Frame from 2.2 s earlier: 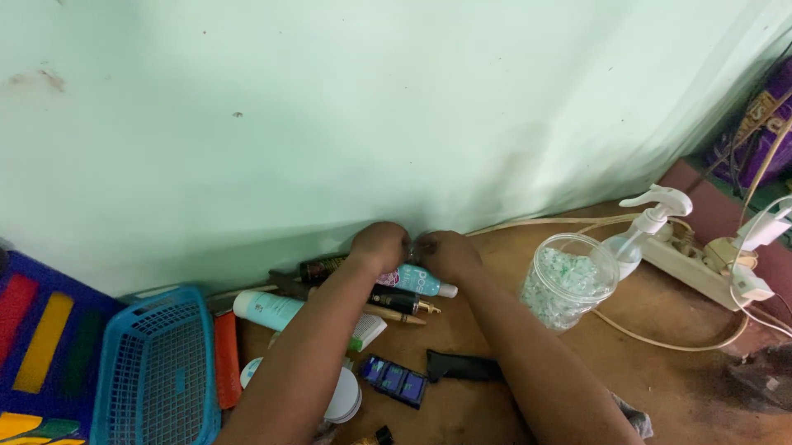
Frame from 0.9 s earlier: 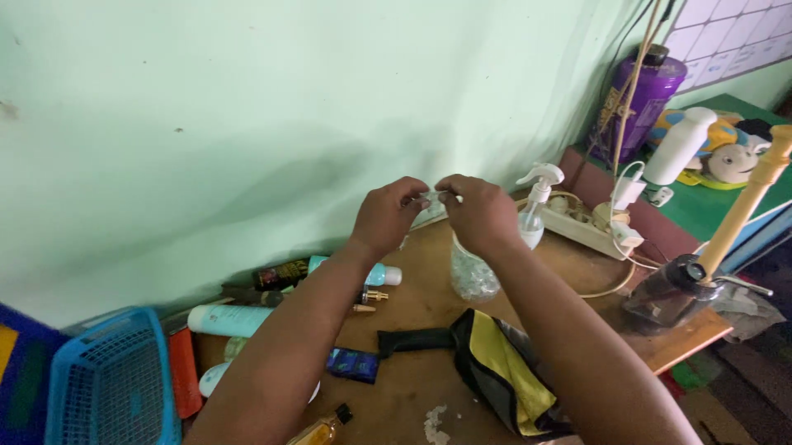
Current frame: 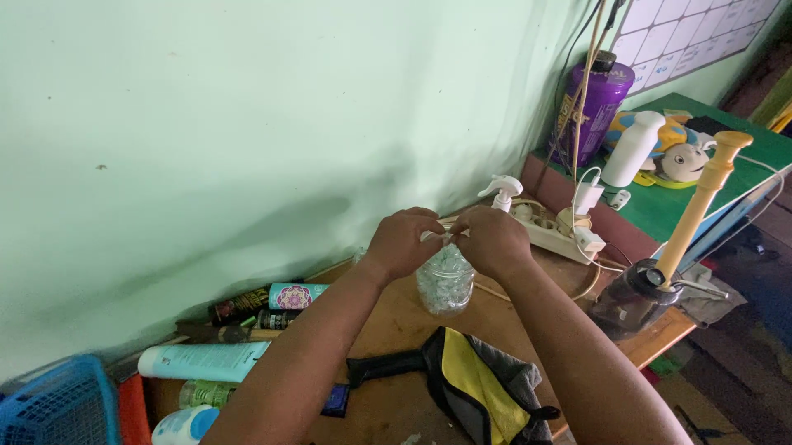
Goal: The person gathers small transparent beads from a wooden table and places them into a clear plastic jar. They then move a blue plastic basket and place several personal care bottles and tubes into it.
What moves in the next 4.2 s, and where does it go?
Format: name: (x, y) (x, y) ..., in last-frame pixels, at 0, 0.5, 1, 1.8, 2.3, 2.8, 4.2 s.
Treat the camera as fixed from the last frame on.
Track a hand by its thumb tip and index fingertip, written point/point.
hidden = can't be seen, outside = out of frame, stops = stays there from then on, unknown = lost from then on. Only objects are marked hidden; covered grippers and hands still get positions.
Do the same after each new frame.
small bunch of transparent beads: hidden hidden hidden hidden (353, 260) (346, 254) (431, 262)
left hand: (443, 233)/(444, 232) (431, 234)/(437, 236) (416, 227)/(428, 223) (321, 250)/(326, 242) (342, 270)/(345, 277) (334, 255)/(337, 253) (424, 260)/(424, 250)
right hand: (461, 235)/(454, 235) (453, 240)/(447, 244) (449, 230)/(445, 227) (342, 255)/(341, 239) (354, 269)/(356, 249) (357, 258)/(354, 254) (447, 264)/(442, 262)

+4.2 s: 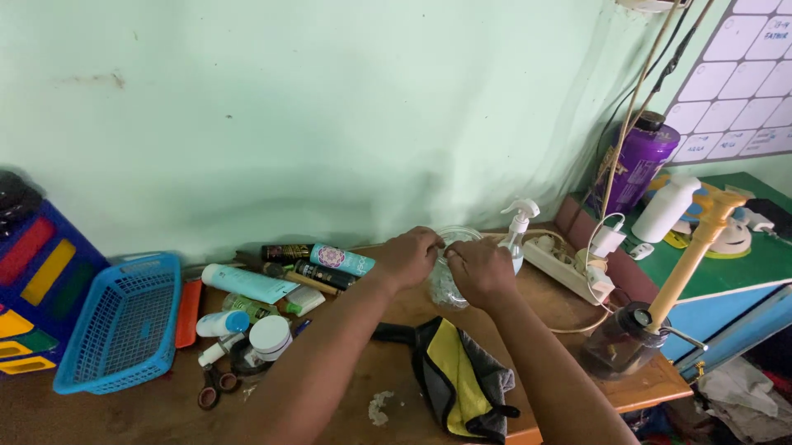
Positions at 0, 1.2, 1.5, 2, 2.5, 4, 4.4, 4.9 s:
clear plastic jar of beads: (449, 268) (449, 268) (449, 268) (464, 255) (460, 263) (344, 308) (333, 305) (399, 286)
left hand: (436, 245)/(440, 240) (450, 258)/(453, 242) (452, 261)/(449, 247) (459, 253)/(458, 236) (460, 283)/(428, 243) (369, 335)/(299, 265) (350, 347)/(287, 278) (390, 319)/(359, 273)
right hand: (454, 253)/(452, 253) (461, 284)/(466, 246) (461, 284)/(470, 263) (467, 278)/(475, 263) (463, 275)/(476, 265) (353, 344)/(372, 265) (329, 351)/(358, 278) (384, 325)/(419, 280)

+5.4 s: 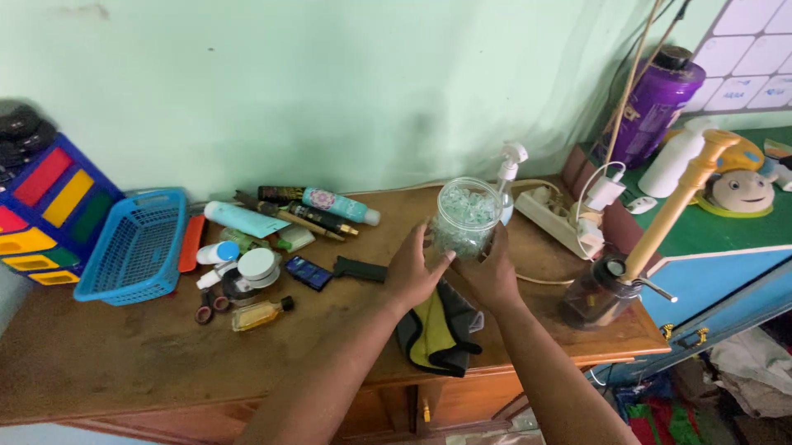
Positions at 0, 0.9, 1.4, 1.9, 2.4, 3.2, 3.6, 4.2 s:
clear plastic jar of beads: (465, 219) (439, 206) (436, 186) (433, 182) (445, 180) stops
left hand: (452, 249)/(426, 218) (439, 232)/(408, 206) (432, 216)/(409, 189) (430, 224)/(425, 212) (395, 276)/(394, 268) (353, 265)/(356, 257) (219, 256)/(220, 248) (133, 298)/(136, 286)
right hand: (449, 257)/(495, 220) (433, 231)/(465, 198) (434, 212)/(463, 188) (428, 215)/(458, 190) (433, 210)/(458, 190) (374, 226)/(394, 213) (259, 250)/(271, 233) (161, 296)/(144, 273)

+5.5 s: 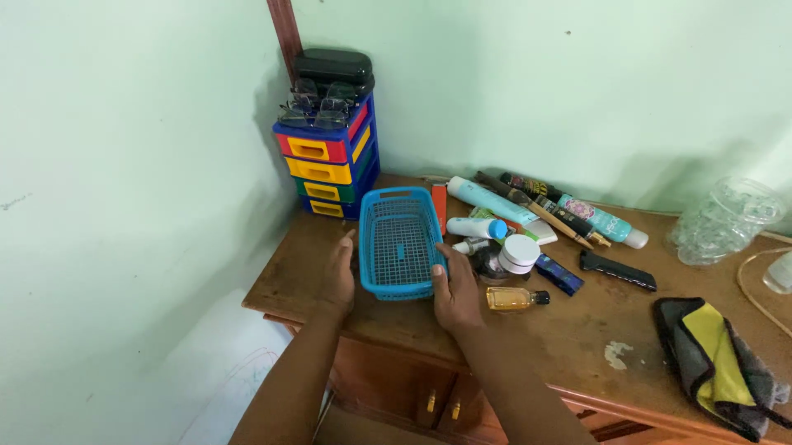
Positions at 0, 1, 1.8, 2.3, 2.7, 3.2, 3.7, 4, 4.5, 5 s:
blue plastic basket: (400, 244) (397, 266) (374, 278) (370, 280) (377, 278) stops
left hand: (345, 239)/(352, 229) (358, 256)/(355, 251) (342, 265)/(341, 234) (342, 262)/(343, 236) (384, 246)/(377, 226) (468, 252)/(463, 231) (498, 241)/(493, 224) (503, 214)/(500, 207) (496, 226)/(496, 214) (486, 206)/(485, 187)
right hand: (440, 267)/(436, 243) (452, 260)/(441, 258) (418, 283)/(413, 266) (412, 285)/(406, 271) (444, 282)/(448, 267) (523, 279)/(526, 270) (551, 248)/(548, 236) (536, 237)/(536, 224) (516, 234)/(511, 221) (535, 189)/(532, 188)

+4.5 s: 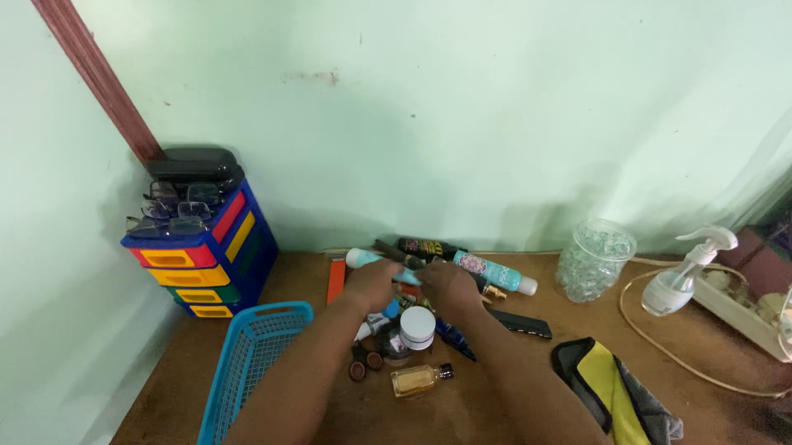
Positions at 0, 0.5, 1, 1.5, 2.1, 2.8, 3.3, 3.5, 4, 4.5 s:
light blue skin lotion tube: (386, 267) (403, 255) (406, 247) (358, 246) (285, 273) (292, 302) (284, 307) (277, 311) (289, 309) (289, 309)
left hand: (400, 283)/(402, 268) (386, 265)/(384, 244) (398, 286)/(387, 241) (361, 315)/(339, 274) (288, 320)/(278, 280) (285, 333)/(284, 310) (283, 333)/(279, 315) (272, 316)/(257, 287) (289, 294)/(276, 258) (372, 303)/(371, 276)
right hand: (425, 285)/(418, 272) (428, 243)/(426, 242) (431, 210)/(429, 207) (346, 258)/(364, 236) (271, 297)/(287, 275) (296, 314)/(301, 285) (285, 327)/(296, 289) (288, 323)/(298, 286) (355, 297)/(352, 269) (406, 305)/(405, 275)

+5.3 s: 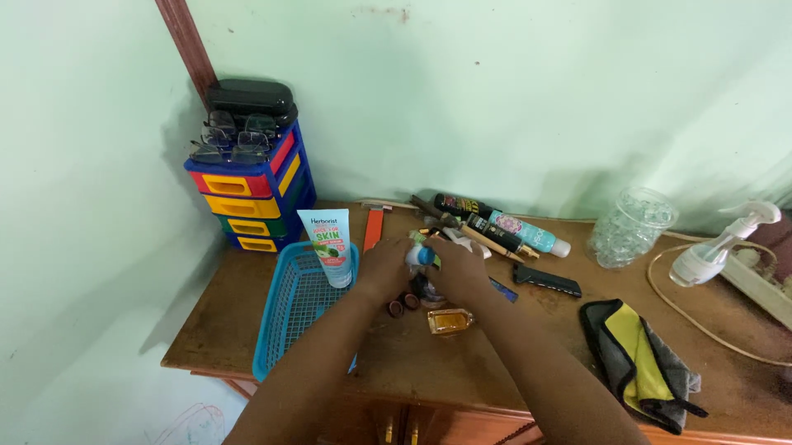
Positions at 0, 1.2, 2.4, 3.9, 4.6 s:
turquoise bottle with pink flower and white cap: (528, 232) (533, 242) (551, 206) (243, 231) (277, 256)
left hand: (413, 268)/(413, 247) (522, 245)/(532, 230) (530, 227)/(524, 201) (263, 242)/(251, 209) (294, 265)/(285, 239)
right hand: (424, 268)/(425, 242) (552, 260)/(562, 244) (585, 216)/(606, 190) (237, 209)/(229, 176) (265, 237)/(267, 221)

